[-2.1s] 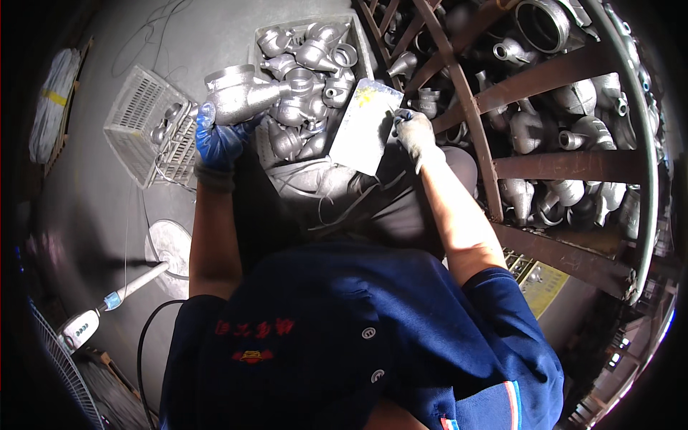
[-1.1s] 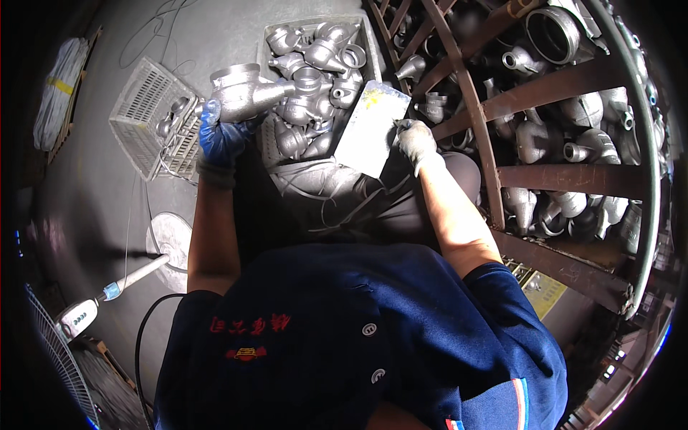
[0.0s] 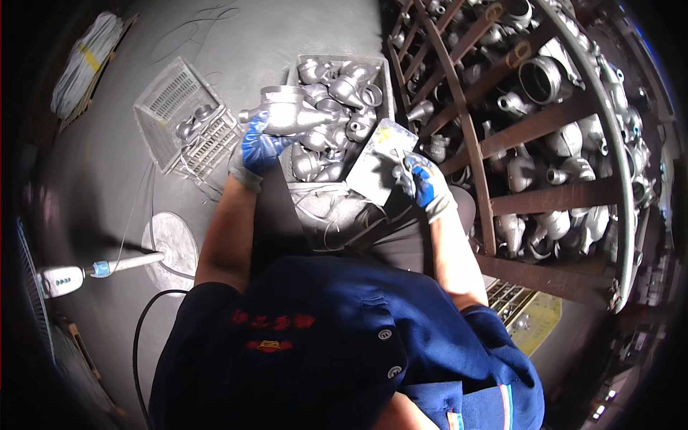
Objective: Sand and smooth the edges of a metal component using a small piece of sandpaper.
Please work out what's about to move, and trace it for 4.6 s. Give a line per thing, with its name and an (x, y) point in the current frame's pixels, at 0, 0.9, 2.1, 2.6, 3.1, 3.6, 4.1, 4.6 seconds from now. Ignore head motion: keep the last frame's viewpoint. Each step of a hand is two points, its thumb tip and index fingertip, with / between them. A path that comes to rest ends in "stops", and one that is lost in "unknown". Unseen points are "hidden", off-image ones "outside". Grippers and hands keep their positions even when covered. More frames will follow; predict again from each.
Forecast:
silver metal casting with spouts: (285, 114) (302, 128) (314, 134) (309, 128) (328, 139) (333, 135) (326, 129) (324, 128)
thin flat metal scraping tool: (391, 159) (353, 150) (357, 156) (359, 154) (442, 126) (405, 126) (391, 115) (394, 101)
left hand: (273, 114)/(288, 102) (308, 142)/(297, 105) (326, 171)/(310, 98) (322, 174)/(305, 100) (328, 176)/(337, 128) (348, 191)/(342, 101) (344, 173)/(337, 104) (342, 165)/(331, 99)
right hand: (409, 159)/(399, 163) (370, 172)/(360, 153) (395, 187)/(379, 159) (395, 185)/(379, 156) (387, 157)/(393, 114) (370, 154)/(374, 132) (359, 141)/(363, 119) (360, 138)/(358, 105)

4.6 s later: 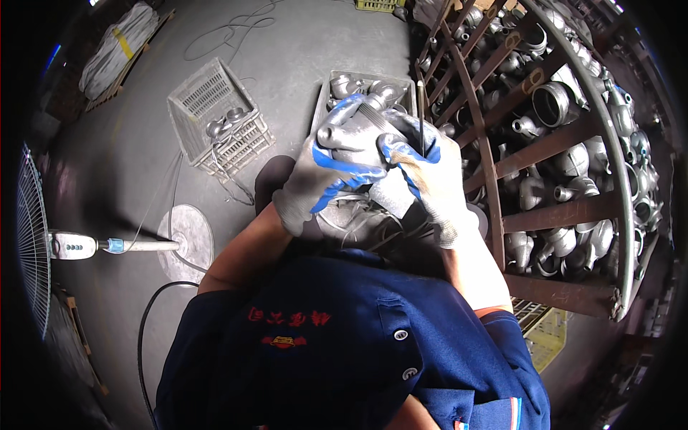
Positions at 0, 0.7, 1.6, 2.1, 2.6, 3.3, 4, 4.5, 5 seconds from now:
silver metal casting with spouts: (359, 133) (369, 133) (368, 136) (366, 134) (368, 135) (366, 141) (363, 140) (557, 13) hidden
thin flat metal scraping tool: (420, 116) (434, 128) (436, 141) (439, 140) (444, 139) (445, 134) (383, 101) (435, 135) (464, 158)
left hand: (373, 166)/(367, 109) (331, 163)/(358, 145) (340, 118)/(355, 107) (332, 113)/(357, 107) (324, 116)/(346, 117) (327, 119)/(338, 139) (348, 142)/(362, 131) (320, 125)/(341, 142) (312, 148)/(328, 148)
right hand: (389, 145)/(389, 118) (412, 150)/(407, 150) (405, 155)/(401, 153) (396, 161)/(398, 140) (412, 151)/(403, 134) (418, 139)/(408, 129) (393, 142)/(385, 106) (590, 10)/(587, 16) unknown

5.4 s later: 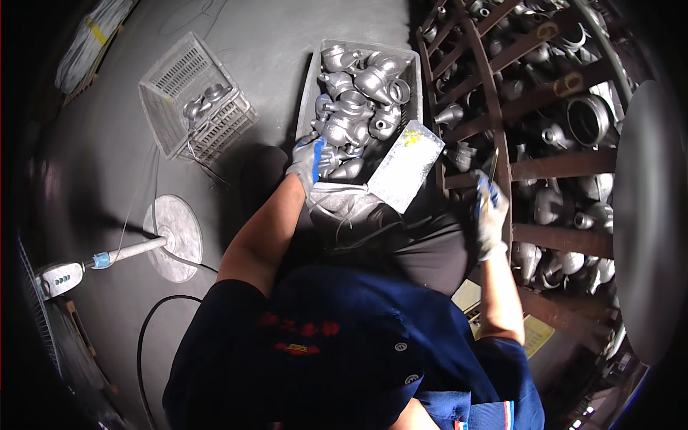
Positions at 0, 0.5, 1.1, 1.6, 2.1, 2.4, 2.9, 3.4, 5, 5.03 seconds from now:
silver metal casting with spouts: (342, 131) (346, 124) (333, 144) (351, 149) (373, 160) (388, 175) (365, 150) (362, 132) (430, 167) (426, 166)
thin flat metal scraping tool: (492, 170) (484, 171) (481, 167) (436, 133) (433, 122) (470, 123) (469, 134) (419, 167) (471, 191) (471, 186)
left hand: (328, 138)/(327, 136) (352, 142)/(351, 118) (334, 139)/(335, 138) (345, 134)/(356, 133) (358, 147)/(375, 137) (323, 103)/(354, 94) (342, 114)/(376, 113) (313, 100)/(361, 94) (436, 208)/(419, 124) (432, 208)/(411, 119)
right hand: (478, 179)/(476, 172) (474, 183)/(475, 171) (470, 182)/(472, 174) (405, 158)/(413, 133) (401, 146)/(407, 132) (425, 150)/(421, 133) (435, 143)/(422, 139) (398, 189)/(384, 184) (479, 227)/(482, 188) (480, 231)/(483, 191)

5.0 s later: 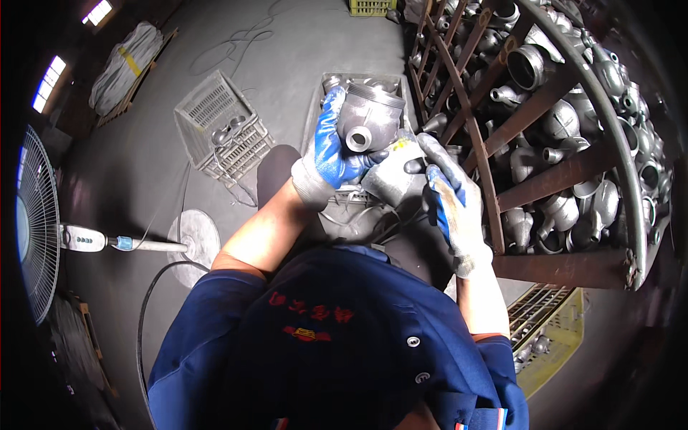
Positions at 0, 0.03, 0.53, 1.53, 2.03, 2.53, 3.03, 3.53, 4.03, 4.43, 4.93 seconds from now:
silver metal casting with spouts: (370, 118) (367, 117) (319, 111) (318, 114) (318, 115) (322, 118) (323, 118) (329, 126) (332, 129) (328, 118) (327, 115)
thin flat metal scraping tool: (417, 140) (412, 132) (343, 111) (358, 119) (346, 122) (356, 123) (346, 126) (366, 102) (370, 104) (414, 101) (391, 119)
left hand: (386, 154)/(366, 98) (382, 154)/(359, 95) (332, 150)/(284, 88) (298, 117)/(312, 87) (295, 109)/(322, 90) (289, 97)/(324, 88) (291, 101)/(323, 88) (322, 147)/(318, 100) (302, 103)/(337, 91) (296, 97)/(332, 89) (291, 93)/(336, 88)
right hand: (431, 167)/(431, 140) (429, 167)/(428, 139) (372, 151)/(365, 115) (385, 131)/(373, 118) (382, 153)/(365, 126) (395, 152)/(372, 121) (385, 153)/(368, 118) (345, 136)/(356, 119) (351, 141)/(353, 122) (380, 129)/(381, 107) (361, 151)/(358, 129)

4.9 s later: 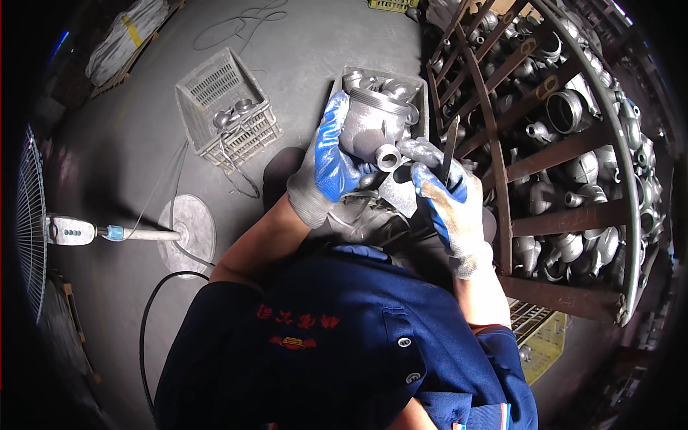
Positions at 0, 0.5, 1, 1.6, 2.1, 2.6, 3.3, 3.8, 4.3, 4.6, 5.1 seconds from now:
silver metal casting with spouts: (376, 127) (379, 125) (390, 124) (393, 127) (393, 131) (379, 134) (651, 94) hidden hidden hidden hidden
silver metal casting with spouts: hidden hidden hidden hidden hidden hidden hidden (341, 168) (341, 168) (343, 162) (355, 148)
thin flat metal scraping tool: (449, 148) (447, 160) (467, 145) (459, 145) (459, 141) hidden hidden (541, 56) (478, 185) (474, 182) (473, 182)
left hand: (340, 95)/(388, 98) (349, 102)/(385, 98) (343, 105)/(360, 91) (351, 108)/(362, 88) (352, 109)/(363, 95) (340, 137)/(351, 120) (314, 130)/(329, 132) (327, 137)/(331, 138) (362, 175)/(363, 158) (353, 181)/(354, 176) (351, 140)/(352, 137)
right hand: (415, 176)/(412, 150) (404, 184)/(414, 144) (433, 160)/(428, 145) (445, 156)/(426, 145) (451, 155)/(429, 150) (414, 146)/(416, 113) unknown

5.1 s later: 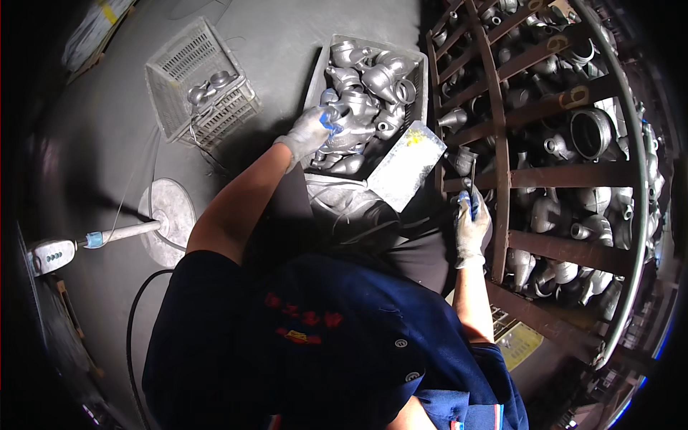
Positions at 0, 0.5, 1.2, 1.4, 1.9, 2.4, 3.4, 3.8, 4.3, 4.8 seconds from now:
silver metal casting with spouts: (342, 129) (369, 136) (383, 183) (376, 175) (375, 133) (379, 127) (364, 129) (354, 128) (358, 137) (360, 139)
thin flat metal scraping tool: (473, 181) (432, 114) (449, 113) (485, 129) (432, 170) (443, 171) (459, 177) (419, 149) (400, 159) (401, 158)
left hand: (338, 124)/(339, 121) (358, 141)/(360, 123) (378, 133)/(419, 141) (369, 125)/(406, 134) (349, 125)/(374, 103) (337, 104)/(372, 90) (329, 116)/(384, 112) (318, 109)/(381, 118) (322, 114)/(392, 133) (324, 117)/(390, 132)
right hand: (463, 196)/(466, 184) (404, 146)/(408, 130) (419, 155)/(410, 133) (453, 147)/(432, 137) (409, 194)/(397, 194) (412, 197)/(404, 186) (412, 199)/(406, 166) (430, 194)/(428, 163) (414, 205)/(423, 173) (419, 207)/(421, 184)

